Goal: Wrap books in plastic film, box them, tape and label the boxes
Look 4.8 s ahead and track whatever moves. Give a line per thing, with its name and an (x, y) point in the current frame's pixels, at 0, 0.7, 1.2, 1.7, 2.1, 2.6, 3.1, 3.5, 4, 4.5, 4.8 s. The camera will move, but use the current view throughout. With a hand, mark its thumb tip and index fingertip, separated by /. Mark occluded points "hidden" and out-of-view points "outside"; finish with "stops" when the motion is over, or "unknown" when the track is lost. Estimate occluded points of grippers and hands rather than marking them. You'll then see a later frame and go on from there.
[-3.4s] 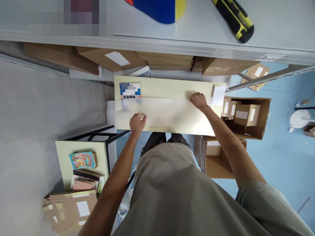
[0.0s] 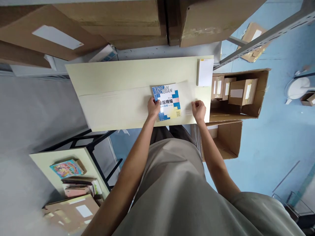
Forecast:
blue and white book: (166, 102) (166, 100) (166, 102) (167, 101) (166, 101) (162, 101) (145, 104) stops
translucent plastic film sheet: (143, 106) (130, 108) (129, 108) (127, 109) (124, 108) (116, 112) (115, 112) (118, 109) (121, 110) (118, 112) (118, 112)
left hand: (159, 100)/(159, 100) (163, 103)/(156, 98) (162, 103)/(155, 99) (173, 108)/(165, 103) (174, 116)/(174, 112) (162, 117)/(162, 116) (144, 120)/(148, 120) (147, 117)/(149, 123) (137, 110)/(136, 105) (134, 91)/(134, 83) outside
right hand: (193, 101)/(193, 104) (166, 107)/(165, 108) (177, 100)/(177, 99) (171, 96)/(177, 101) (173, 99)/(177, 95) (160, 91)/(163, 88) (135, 89)/(140, 83) (137, 94)/(138, 91) (156, 106)/(159, 99) (150, 90)/(154, 74) unknown

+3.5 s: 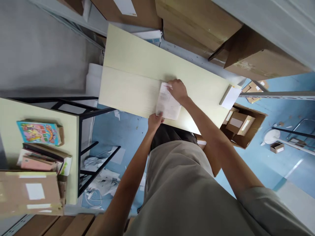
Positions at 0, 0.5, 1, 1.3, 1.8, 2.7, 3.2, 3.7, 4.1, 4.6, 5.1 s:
yellow and black utility knife: hidden outside outside outside (312, 8) (166, 104) (161, 94) (160, 95) (158, 102) (154, 123) (190, 114)
left hand: (163, 112)/(162, 118) (158, 102)/(158, 97) (177, 86)/(180, 79) outside (203, 53)/(210, 45) (152, 94)/(158, 89) (150, 94)/(160, 90) (150, 94)/(160, 91) (151, 95)/(160, 91) (152, 97)/(160, 90) (161, 98)/(168, 91)
right hand: (164, 87)/(166, 85) (177, 106)/(181, 101) (196, 92)/(205, 82) outside (291, 32)/(307, 8) (164, 105)/(168, 98) (159, 98)/(163, 90) (160, 99)/(163, 91) (159, 107)/(161, 98) (157, 129)/(157, 120) (190, 118)/(194, 110)

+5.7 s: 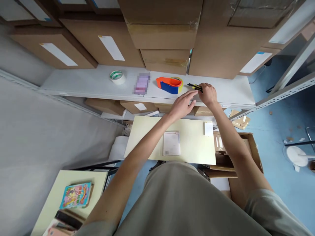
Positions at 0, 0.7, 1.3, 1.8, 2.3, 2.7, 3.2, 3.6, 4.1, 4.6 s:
blue and white book: (172, 144) (173, 143) (174, 143) (174, 141) (150, 126) (145, 130) (150, 128) (158, 129) (160, 131) (159, 131)
translucent plastic film sheet: (171, 144) (173, 144) (174, 144) (174, 142) (149, 127) (144, 130) (149, 128) (158, 129) (161, 131) (160, 131)
yellow and black utility knife: (196, 87) (202, 92) stops
left hand: (194, 101)/(200, 93) (168, 149)/(166, 145) (169, 151)/(168, 146) (169, 143)/(168, 140) (132, 127)/(143, 119) (130, 131)/(136, 129) (145, 131)/(143, 137) (161, 142)/(163, 134) (148, 132)/(151, 133) (149, 132)/(149, 129)
right hand: (198, 90)/(197, 87) (180, 142)/(181, 142) (178, 141)/(180, 143) (173, 140)/(178, 141) (147, 130)/(152, 127) (144, 133)/(149, 131) (153, 129)/(161, 125) (156, 127)/(160, 133) (166, 127)/(165, 130) (163, 127)/(162, 132)

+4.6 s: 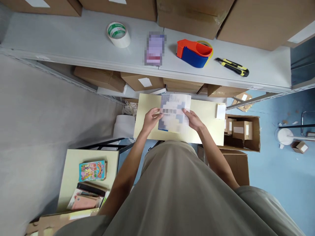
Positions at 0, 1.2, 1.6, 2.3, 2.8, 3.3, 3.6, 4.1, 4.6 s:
blue and white book: (174, 113) (150, 110) stops
translucent plastic film sheet: (175, 113) (150, 110) stops
brown cardboard box with white label: (62, 222) (62, 222) (62, 222) (62, 222) (62, 222) outside outside outside (128, 162)
right hand: (182, 109)/(179, 113) (150, 111)/(153, 110) (148, 115)/(151, 114) (117, 169)/(119, 163) (90, 221)/(95, 210) outside outside (51, 223)/(58, 198) (159, 163)/(163, 153)

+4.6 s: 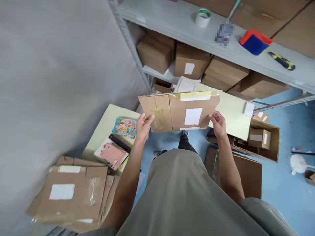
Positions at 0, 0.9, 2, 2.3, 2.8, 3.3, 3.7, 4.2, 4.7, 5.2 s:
brown cardboard box with white label: (178, 111) (224, 93) (222, 95) (223, 95) (223, 97) (224, 96) (225, 97) (219, 101) (221, 104) (222, 103)
left hand: (155, 115)/(152, 112) (207, 92)/(207, 86) (211, 91)/(204, 90) (206, 99)/(206, 92) (207, 96)/(203, 88) (208, 95)/(209, 93) (209, 96)/(209, 94) unknown
right hand: (209, 115)/(208, 113) (236, 102)/(232, 101) (237, 96)/(235, 98) (240, 104)/(236, 100) (237, 99)/(236, 97) (238, 99)/(234, 100) (239, 98)/(235, 100) (234, 103)/(228, 103) (236, 105)/(224, 111) (232, 106)/(229, 108)

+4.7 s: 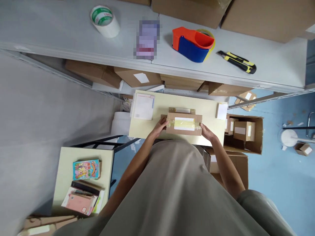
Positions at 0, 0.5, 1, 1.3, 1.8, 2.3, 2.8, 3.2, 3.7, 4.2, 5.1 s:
brown cardboard box with white label: (184, 123) (183, 123) (184, 130) (184, 130) (184, 130) (184, 130) (184, 130) (184, 130) (184, 130) (175, 127) (180, 121)
orange and blue tape dispenser: (193, 45) (193, 45) (193, 45) (194, 45) (181, 107) (173, 122) (176, 127) (176, 127) (177, 131) (179, 136) (188, 125)
left hand: (170, 120)/(169, 117) (170, 121)/(166, 115) (172, 76)/(179, 64) (179, 73)/(181, 61) (175, 120)/(172, 115) (167, 127)/(164, 118) (166, 134)/(166, 125) (166, 133)/(167, 125) (166, 134)/(167, 127) (168, 128)/(169, 130) (167, 118)/(166, 122)
right hand: (201, 122)/(193, 124) (196, 123)/(199, 119) (193, 64)/(201, 50) (185, 51)/(196, 39) (180, 117)/(181, 109) (173, 130)/(176, 124) (179, 136)/(182, 126) (180, 136)/(181, 125) (181, 139)/(182, 128) (176, 139)/(189, 136) (182, 127)/(196, 127)

